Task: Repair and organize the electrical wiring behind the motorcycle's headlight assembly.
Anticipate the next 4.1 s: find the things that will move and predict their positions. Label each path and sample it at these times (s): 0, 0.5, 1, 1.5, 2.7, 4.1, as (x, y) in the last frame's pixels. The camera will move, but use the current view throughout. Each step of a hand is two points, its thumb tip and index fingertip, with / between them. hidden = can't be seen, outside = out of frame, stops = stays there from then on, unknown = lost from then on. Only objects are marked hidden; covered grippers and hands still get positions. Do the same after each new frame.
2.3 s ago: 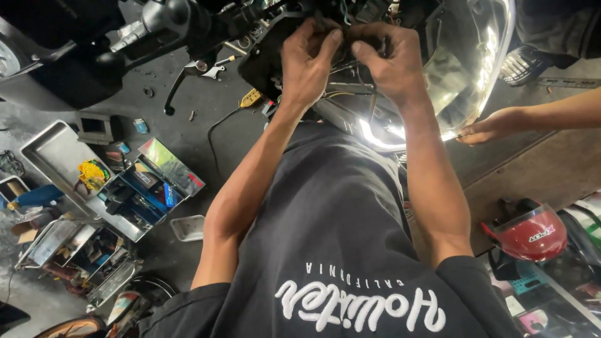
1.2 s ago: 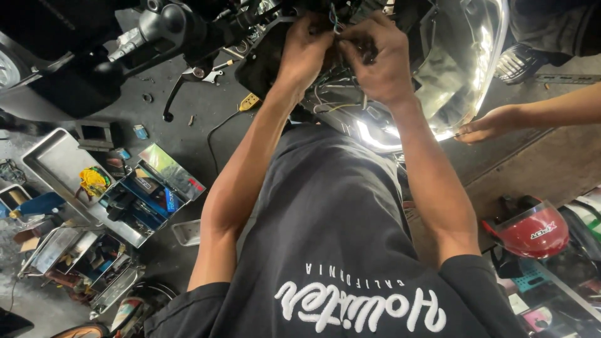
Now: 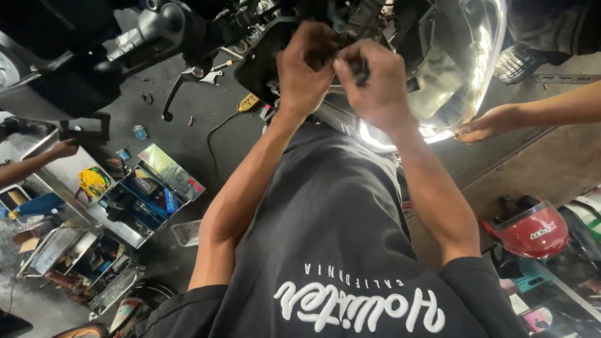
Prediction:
yellow-handled wire stripper pliers: (359, 73) (369, 59) (371, 58) (353, 88) (356, 68) (364, 57)
twisted green and blue wire bundle: (338, 33) (335, 28) (336, 26) (339, 31) (334, 28) (328, 24)
left hand: (339, 50)/(333, 39) (330, 42)/(329, 47) (336, 43)/(336, 37) (344, 57)/(338, 42) (337, 54)/(330, 42) (330, 49)/(331, 37)
right hand: (337, 62)/(340, 65) (339, 54)/(334, 30) (341, 45)/(344, 38) (326, 79)/(334, 80) (342, 50)/(350, 61) (334, 45)/(331, 24)

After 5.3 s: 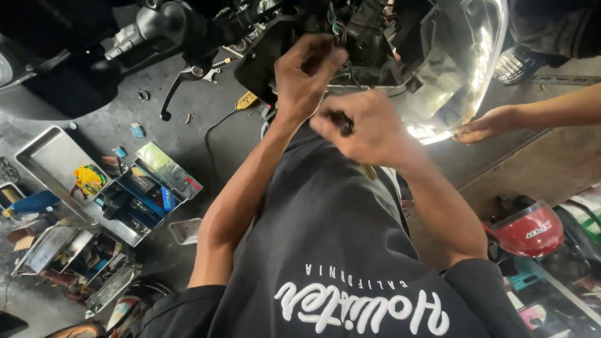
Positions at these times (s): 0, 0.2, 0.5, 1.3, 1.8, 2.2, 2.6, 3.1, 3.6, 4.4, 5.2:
yellow-handled wire stripper pliers: (346, 126) (382, 65) (370, 58) (349, 98) (370, 55) (372, 57) (380, 71) (394, 149) (388, 92) (361, 67) (420, 106)
left hand: (343, 56)/(336, 41) (324, 43)/(331, 42) (331, 41)/(321, 30) (337, 53)/(334, 39) (327, 42)/(327, 42) (330, 39)/(328, 39) (338, 58)/(326, 20) (339, 61)/(334, 19) (340, 59)/(338, 41) (342, 53)/(344, 45) (352, 61)/(347, 42)
right hand: (314, 121)/(322, 128) (355, 51)/(348, 45) (339, 51)/(335, 31) (336, 81)/(346, 90) (341, 46)/(332, 32) (336, 52)/(334, 33) (368, 57)/(366, 59) (365, 166)/(367, 160) (358, 76)/(357, 69) (351, 47)/(346, 46) (436, 117)/(393, 91)

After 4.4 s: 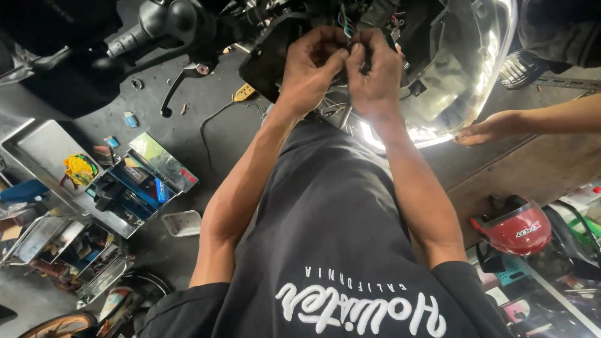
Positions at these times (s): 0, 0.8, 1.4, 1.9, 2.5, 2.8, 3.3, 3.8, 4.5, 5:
yellow-handled wire stripper pliers: (365, 68) (427, 113) (400, 30) (390, 32) (384, 37) (380, 40) (379, 42) (378, 42) (380, 37) (378, 36)
twisted green and blue wire bundle: (347, 28) (351, 26) (354, 23) (355, 26) (356, 24) (355, 25) (355, 22) (354, 22) (360, 22) (360, 24)
left hand: (347, 52)/(349, 44) (357, 61)/(352, 40) (360, 53)/(356, 23) (361, 56)/(357, 22) (363, 56)/(358, 22) (364, 55)/(358, 22) (365, 53)/(357, 19) (365, 53)/(358, 20) (366, 55)/(363, 23) (366, 62)/(362, 28)
right hand: (356, 46)/(351, 45) (443, 124)/(400, 95) (383, 6)/(389, 4) (372, 12)/(396, 11) (360, 29)/(391, 24) (362, 37)/(388, 31) (366, 38)/(386, 39) (364, 37)/(384, 43) (374, 12)/(386, 13) (368, 19)/(391, 23)

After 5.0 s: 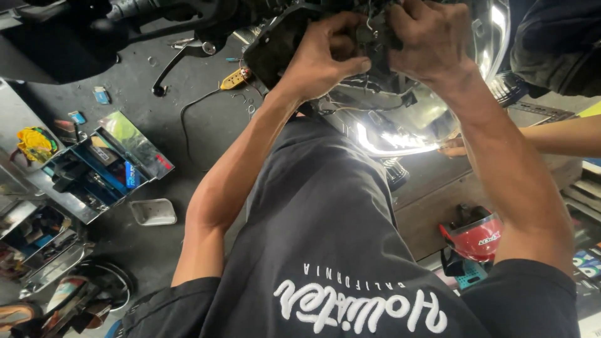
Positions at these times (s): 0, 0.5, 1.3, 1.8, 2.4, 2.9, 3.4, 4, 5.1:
yellow-handled wire stripper pliers: (383, 39) (404, 53) (411, 60) (410, 61) (392, 79) (393, 83) (391, 83) (381, 86) (387, 91)
twisted green and blue wire bundle: (370, 24) (372, 26) (381, 14) stops
thin black headlight wire: (377, 90) (375, 83) (371, 71) (370, 66) (380, 69) (382, 72) (384, 72) (367, 75) (376, 73)
left hand: (370, 63)/(370, 29) (373, 56)/(366, 28) (353, 57)/(360, 47) (368, 71)/(371, 45) (377, 75)/(383, 67) (377, 78)/(388, 72) (382, 77)/(387, 74) (380, 77)/(350, 90) (376, 87)/(366, 90)
right hand: (376, 21)/(397, 29) (370, 65)/(374, 52) (380, 57)/(391, 38) (373, 57)/(395, 50) (390, 89)/(393, 71) (384, 90)/(396, 81) (382, 89)/(390, 79) (371, 91)/(362, 88) (364, 100)/(367, 106)

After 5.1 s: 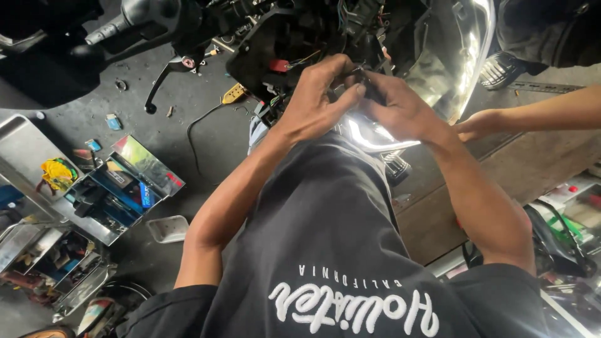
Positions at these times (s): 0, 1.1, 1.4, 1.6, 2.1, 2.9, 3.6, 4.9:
yellow-handled wire stripper pliers: (372, 89) (377, 72) (394, 145) (399, 129) (414, 78) hidden hidden hidden
twisted green and blue wire bundle: (342, 17) (342, 17) (342, 17) (342, 17) (342, 17) (372, 15) (371, 11) hidden
thin black headlight wire: (357, 73) (345, 73) (348, 66) (352, 74) (362, 89) (348, 85) (348, 83) (366, 82)
left hand: (358, 86)/(349, 90) (357, 70)/(326, 87) (343, 74)/(338, 83) (346, 58)/(359, 60) (359, 44)/(364, 42) (352, 13)/(357, 9) (357, 12)/(362, 11) (372, 14)/(363, 2)
right hand: (350, 100)/(354, 106) (357, 80)/(365, 93) (378, 147)/(383, 141) (406, 205)/(388, 173) (394, 94)/(399, 63) (363, 38)/(366, 20) (367, 33)/(368, 16) (415, 33)/(407, 35)

